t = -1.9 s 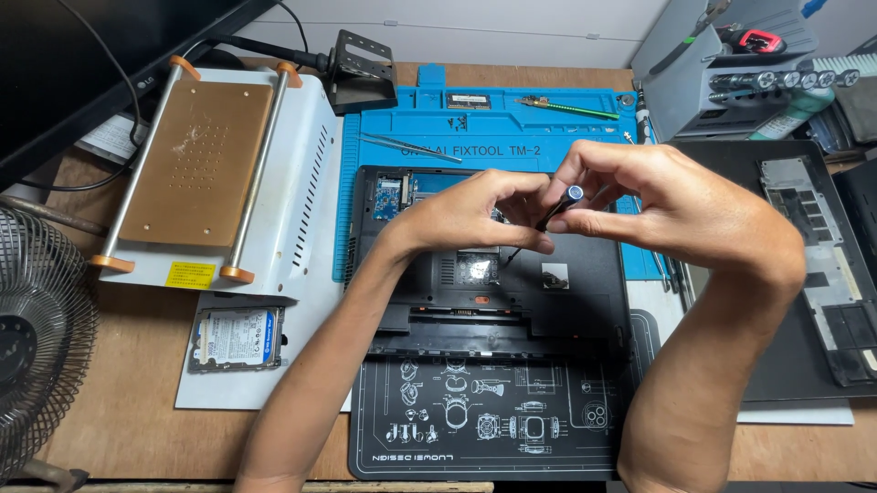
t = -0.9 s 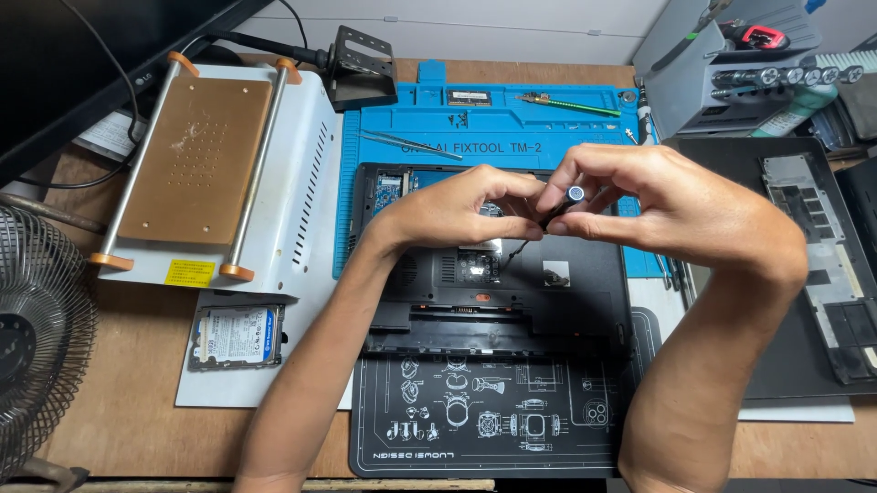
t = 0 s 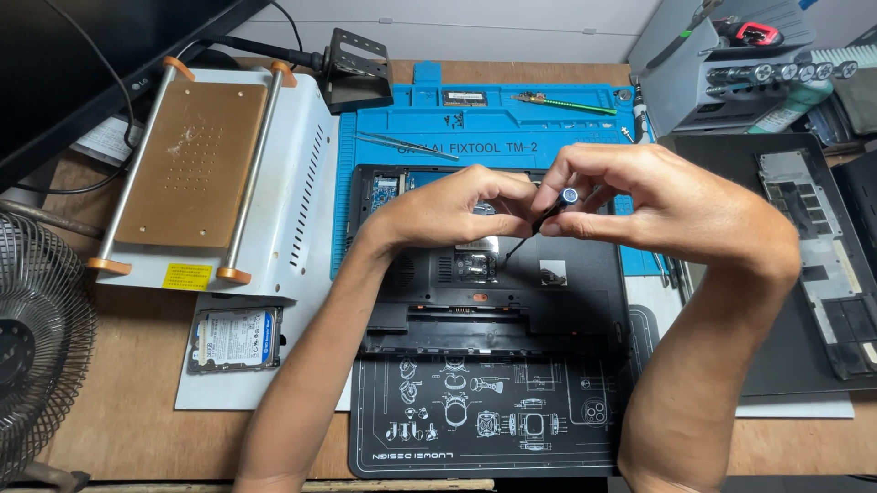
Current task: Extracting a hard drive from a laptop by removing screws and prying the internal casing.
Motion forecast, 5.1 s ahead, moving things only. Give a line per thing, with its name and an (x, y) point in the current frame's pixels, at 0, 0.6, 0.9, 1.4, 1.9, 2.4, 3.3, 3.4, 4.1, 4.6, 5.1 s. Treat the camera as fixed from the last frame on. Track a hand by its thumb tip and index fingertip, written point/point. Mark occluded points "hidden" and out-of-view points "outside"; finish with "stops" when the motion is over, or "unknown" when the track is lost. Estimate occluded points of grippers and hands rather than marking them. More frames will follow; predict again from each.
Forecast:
black precision screwdriver with blue cap: (543, 218) (540, 221) (542, 218) (543, 218) (544, 218) (543, 221) (543, 216) (545, 212) (562, 177) (571, 167) (570, 182)
left hand: (529, 233)/(538, 238) (538, 248)/(548, 233) (538, 241)/(551, 230) (534, 237)/(549, 237) (534, 235)/(547, 238) (529, 229)/(540, 239) (532, 250)/(536, 235) (531, 251)/(537, 237) (519, 251)/(525, 240) (505, 234)/(510, 235) (479, 211)/(474, 214)
right hand: (557, 226)/(540, 212) (556, 226)/(540, 214) (555, 228)/(540, 216) (555, 228)/(540, 216) (557, 230)/(540, 215) (556, 231)/(540, 216) (556, 220)/(544, 208) (554, 218)/(545, 208) (574, 171)/(573, 153) (587, 150)/(597, 132) (581, 167)/(584, 149)

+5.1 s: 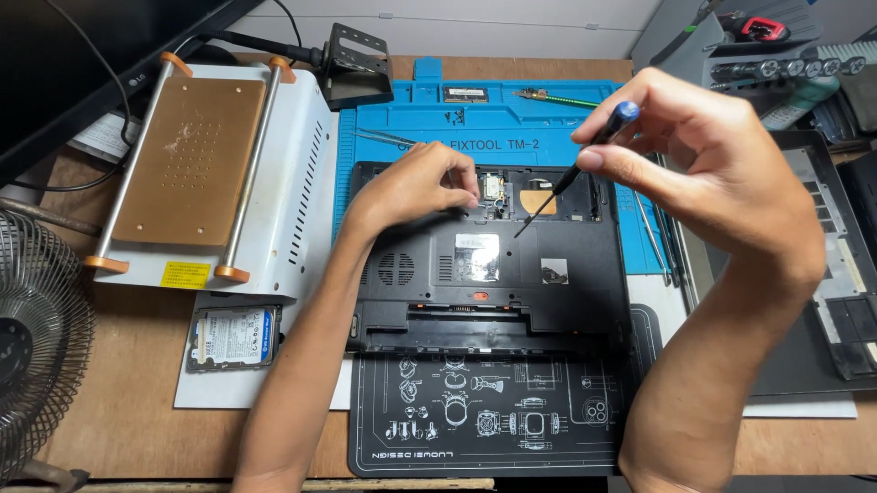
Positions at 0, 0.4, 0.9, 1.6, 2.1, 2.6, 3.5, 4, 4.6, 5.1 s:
black precision screwdriver with blue cap: (570, 175) (556, 197) (553, 201) (561, 200) (582, 197) (586, 197) (565, 200) (564, 204) (564, 237) (562, 256)
left hand: (479, 206)/(473, 209) (455, 181)/(436, 180) (454, 180)/(435, 178) (458, 154)/(448, 168) (446, 127)/(421, 133) (428, 116)/(426, 129) (464, 195)/(463, 170) (528, 219)/(539, 196) (565, 266)/(568, 265) (553, 281)/(567, 284)
right hand: (582, 161)/(585, 142) (566, 188)/(558, 174) (563, 189)/(553, 179) (568, 189)/(561, 179) (589, 184)/(585, 178) (592, 183)/(589, 181) (573, 191)/(564, 188) (575, 195)/(563, 191) (583, 233)/(566, 224) (592, 258)/(566, 243)

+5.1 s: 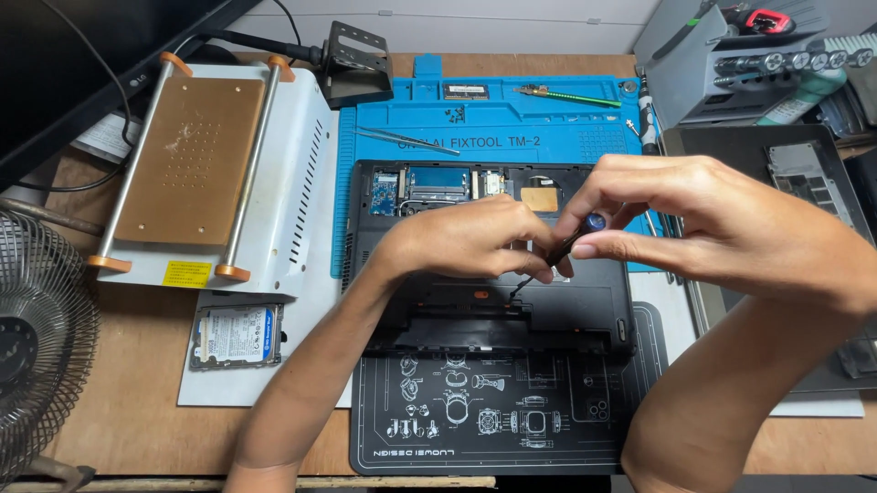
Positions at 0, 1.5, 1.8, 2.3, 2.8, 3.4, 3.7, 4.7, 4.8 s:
black precision screwdriver with blue cap: (559, 253) (560, 271) (559, 271) (559, 273) (559, 277) (558, 265) (557, 274) stops
left hand: (551, 279)/(565, 282) (552, 288)/(566, 284) (550, 285)/(555, 286) (549, 291)/(566, 286) (547, 294)/(562, 288) (544, 283)/(562, 283) (552, 306)/(548, 283) (546, 280)/(558, 283) (548, 288)/(557, 282)
right hand: (588, 256)/(563, 241) (587, 293)/(598, 267) (580, 291)/(579, 273) (588, 293)/(576, 264) (580, 287)/(574, 284) (590, 287)/(565, 256) (583, 294)/(569, 270) (584, 292)/(555, 272) (579, 294)/(560, 270)

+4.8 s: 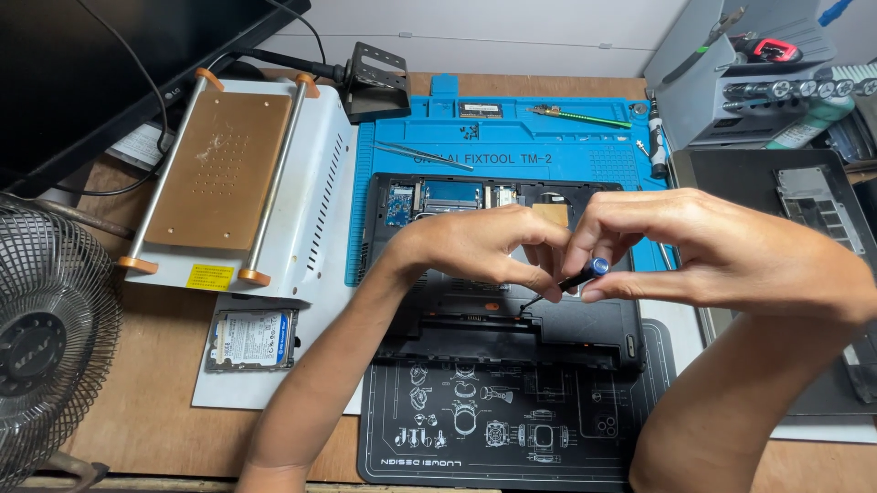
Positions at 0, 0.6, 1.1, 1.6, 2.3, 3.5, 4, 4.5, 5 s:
left hand: (559, 297)/(568, 292) (558, 297)/(567, 294) (554, 318)/(558, 295) (548, 291)/(559, 298) (550, 294)/(566, 296) (552, 306)/(560, 295) (549, 299)/(561, 298) (550, 304)/(562, 296) (550, 315)/(559, 297)

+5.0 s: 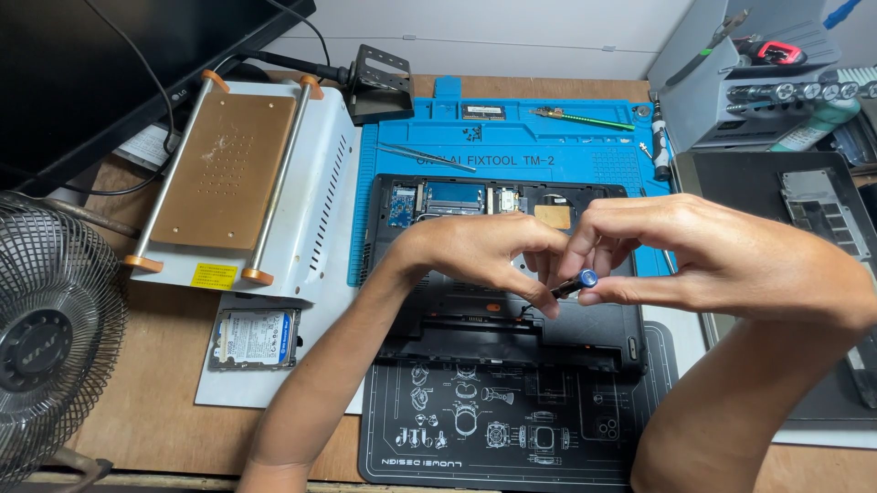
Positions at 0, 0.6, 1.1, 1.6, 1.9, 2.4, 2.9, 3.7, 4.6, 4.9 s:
black precision screwdriver with blue cap: (565, 289) (564, 287) (564, 286) (563, 286) (564, 285) (564, 285) (563, 286) (564, 286) (577, 249) (594, 210)
left hand: (553, 316)/(562, 298) (559, 318)/(564, 296) (555, 299)/(570, 299) (558, 313)/(567, 290) (552, 302)/(569, 294) (549, 301)/(564, 295) (551, 303)/(566, 296) (549, 298)/(564, 295) (545, 299)/(548, 293) (542, 265)/(555, 248)
right hand: (594, 295)/(573, 282) (592, 297)/(568, 284) (587, 295)/(565, 283) (584, 299)/(563, 283) (584, 298)/(564, 285) (582, 302)/(561, 286) (583, 301)/(563, 285) (585, 301)/(563, 286) (612, 251)/(593, 232) (632, 202)/(623, 174)

